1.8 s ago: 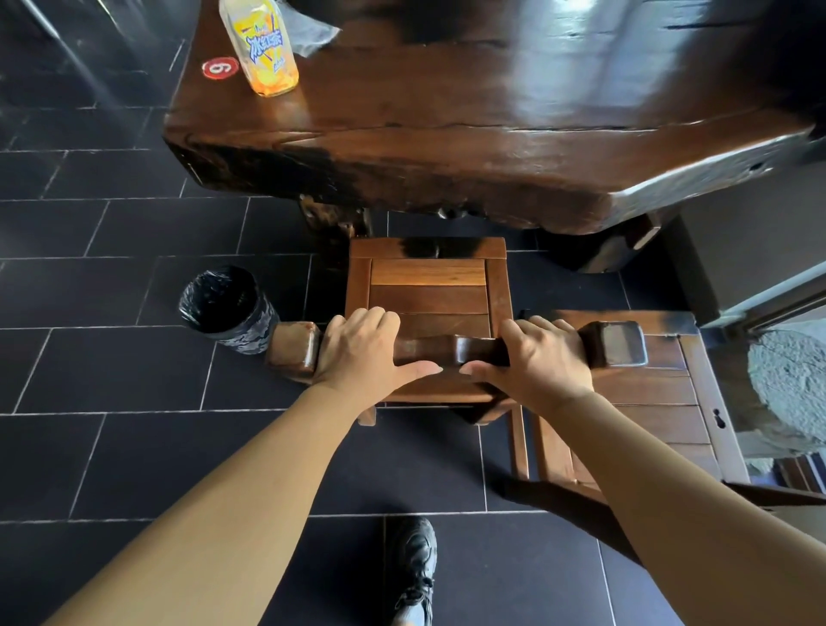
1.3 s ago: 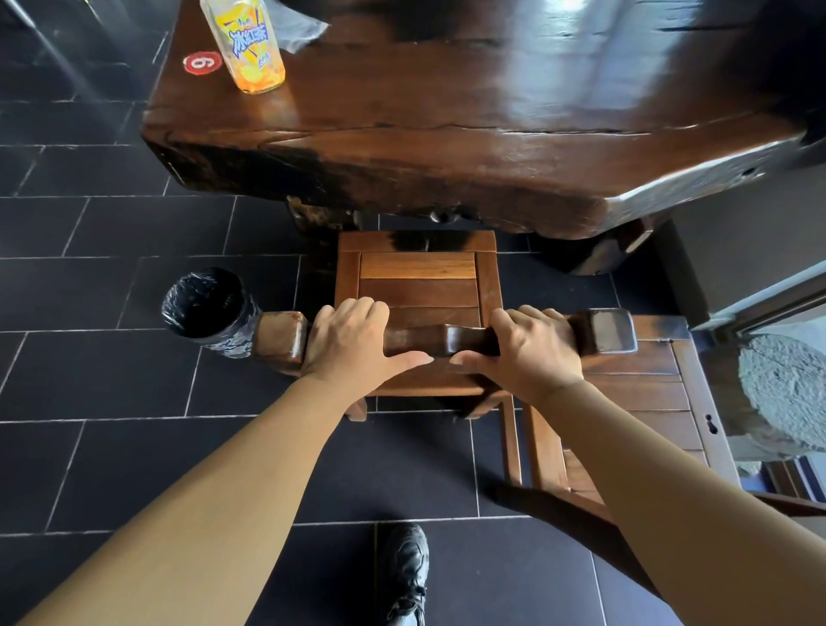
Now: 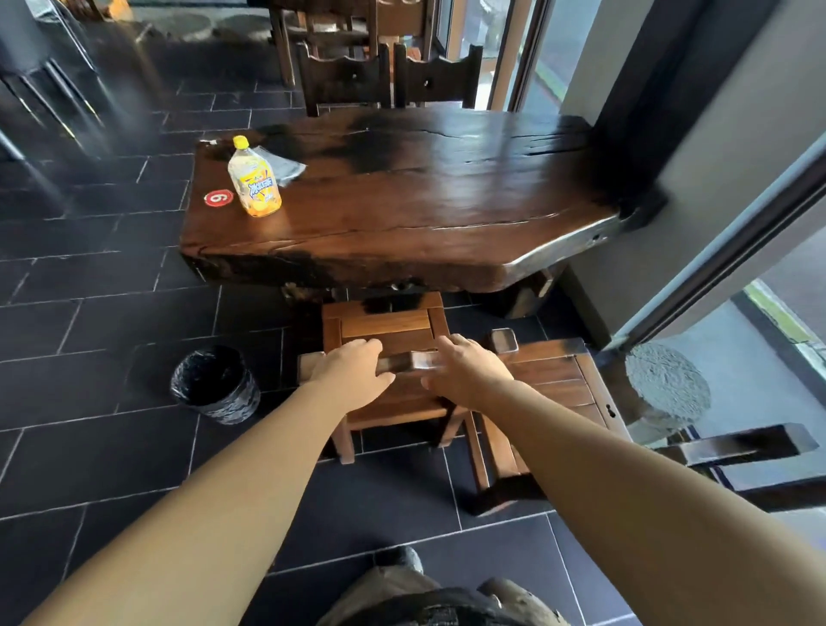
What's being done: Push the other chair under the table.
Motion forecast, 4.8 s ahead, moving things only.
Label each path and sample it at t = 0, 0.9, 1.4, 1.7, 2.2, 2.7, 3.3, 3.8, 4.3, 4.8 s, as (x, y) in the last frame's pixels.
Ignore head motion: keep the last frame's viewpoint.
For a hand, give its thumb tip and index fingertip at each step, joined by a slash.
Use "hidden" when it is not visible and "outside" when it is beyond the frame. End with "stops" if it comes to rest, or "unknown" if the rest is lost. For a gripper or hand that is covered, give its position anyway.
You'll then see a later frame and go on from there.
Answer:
wooden chair with dark-stained seat: (561, 419) (561, 419) (561, 419) (561, 419) (561, 419) (561, 419) (560, 397) (549, 366) (551, 350) (552, 335)
left hand: (393, 368)/(379, 350) (542, 379)/(521, 352) (686, 427)/(650, 401) (707, 453)/(664, 427) (690, 468)/(646, 443) (676, 464)/(626, 464) (652, 428)/(604, 428) (620, 385)/(575, 385) (614, 365)/(568, 368) (602, 348)/(559, 351)
right hand: (423, 377)/(435, 349) (556, 384)/(554, 345) (713, 419)/(694, 372) (735, 442)/(712, 398) (707, 468)/(701, 441) (697, 461)/(703, 442) (673, 424)/(680, 407) (637, 384)/(648, 367) (625, 368)/(638, 351) (619, 348)/(625, 335)

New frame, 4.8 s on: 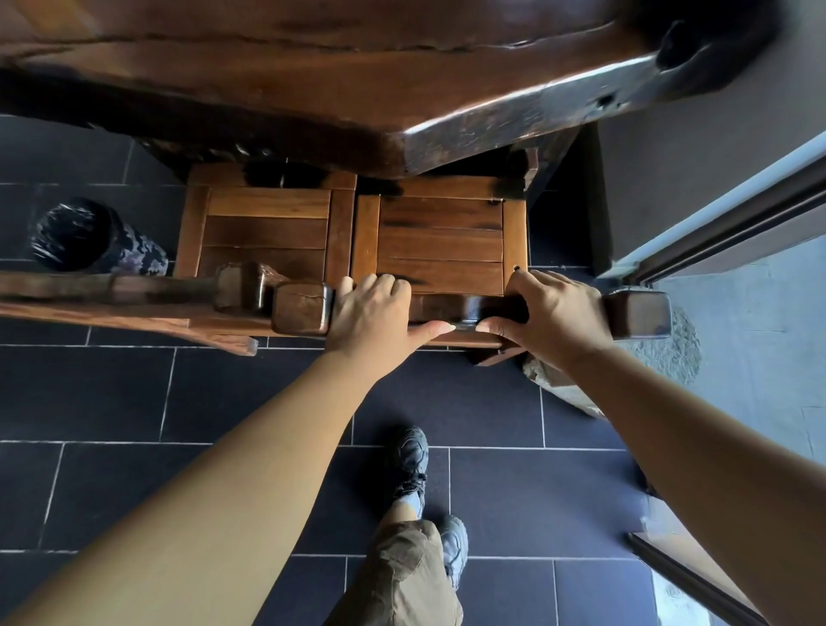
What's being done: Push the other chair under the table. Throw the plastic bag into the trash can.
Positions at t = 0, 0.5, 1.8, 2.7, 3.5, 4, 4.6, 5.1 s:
wooden chair with dark-stained seat: (441, 267) (441, 259) (425, 294) stops
left hand: (449, 321)/(393, 307) (447, 309)/(392, 296) (405, 520)/(368, 436) outside outside outside outside outside
right hand: (483, 324)/(517, 299) (482, 314)/(517, 290) (574, 483)/(578, 400) (106, 546)/(124, 452) outside outside outside outside

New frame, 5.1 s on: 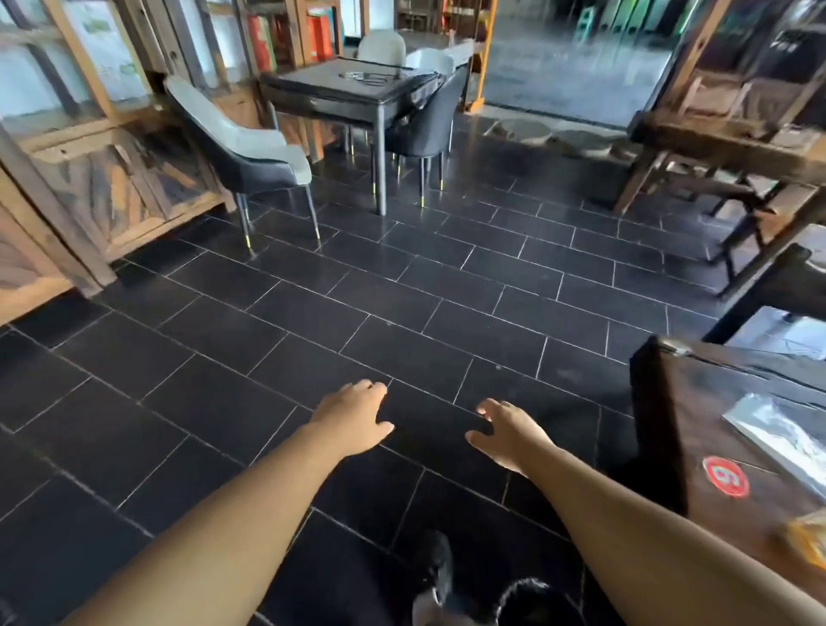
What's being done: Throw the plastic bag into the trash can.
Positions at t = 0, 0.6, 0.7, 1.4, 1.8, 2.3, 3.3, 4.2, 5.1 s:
clear plastic bag: (781, 439) (781, 439) (781, 439) (781, 439) (781, 439) (781, 439) (781, 448) (803, 434) (789, 474)
left hand: (393, 420)/(383, 391) (499, 297)/(496, 284) (519, 290)/(517, 280) (643, 286)/(655, 284) (696, 321)/(716, 323) (771, 366)/(782, 372) (801, 430)/(808, 434) (819, 412)/(818, 420) (808, 447)/(814, 449)
right hand: (467, 432)/(480, 408) (545, 313)/(560, 309) (563, 310)/(581, 308) (661, 307)/(686, 323) (709, 340)/(734, 365) (766, 386)/(784, 418) (787, 454)/(784, 467) (809, 439)/(812, 434) (789, 469)/(795, 467)

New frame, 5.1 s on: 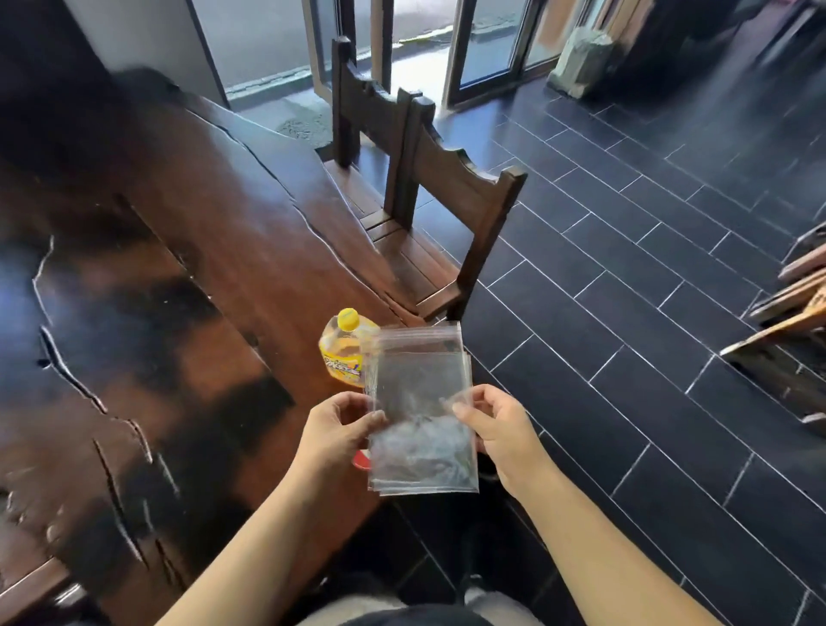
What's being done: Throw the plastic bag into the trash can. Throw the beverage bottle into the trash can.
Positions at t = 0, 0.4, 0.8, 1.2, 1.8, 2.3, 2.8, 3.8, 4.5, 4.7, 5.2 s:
clear plastic bag: (419, 409) (544, 395) (570, 398) (528, 419) (487, 447) (487, 450) (490, 461) stops
left hand: (384, 416)/(378, 412) (528, 404)/(520, 397) (559, 399)/(556, 392) (516, 417)/(517, 410) (476, 444)/(475, 438) (471, 445)/(464, 437) (520, 403)/(505, 395) (558, 425)/(535, 392) (396, 412)/(371, 387) (359, 392)/(329, 372) (353, 364)/(314, 332)
right hand: (454, 410)/(453, 408) (597, 398)/(578, 386) (619, 403)/(610, 391) (560, 417)/(554, 408) (514, 444)/(510, 437) (515, 445)/(516, 440) (540, 402)/(541, 394) (606, 411)/(605, 388) (432, 377)/(436, 349) (390, 358)/(401, 330) (359, 352)/(380, 313)

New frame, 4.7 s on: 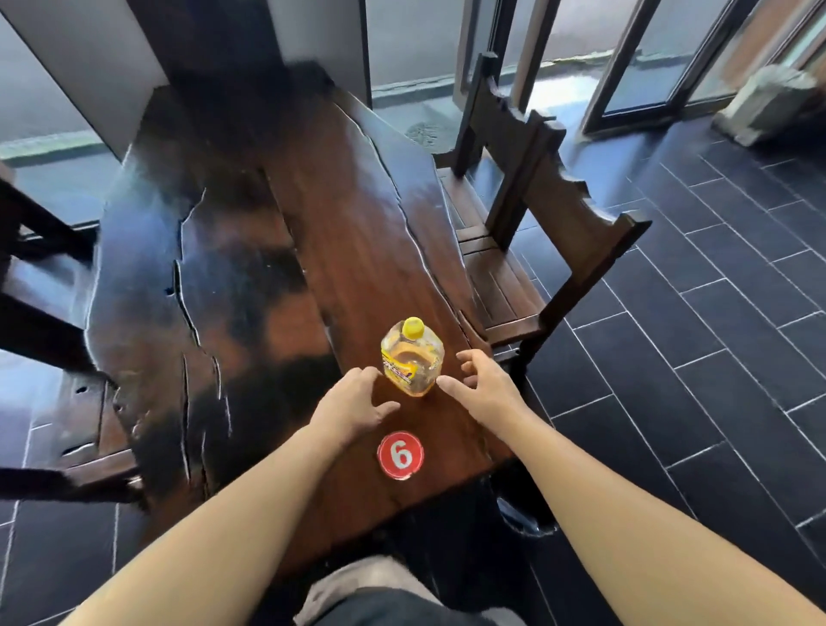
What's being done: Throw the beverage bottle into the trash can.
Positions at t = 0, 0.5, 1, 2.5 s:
yellow-capped beverage bottle: (412, 356) (414, 357) (417, 358) (562, 470)
left hand: (400, 401)/(379, 372) (403, 372)/(377, 330) (413, 370)/(398, 336) (583, 485)/(566, 462)
right hand: (438, 378)/(458, 353) (412, 362)/(444, 330) (415, 359)/(437, 339) (578, 483)/(586, 461)

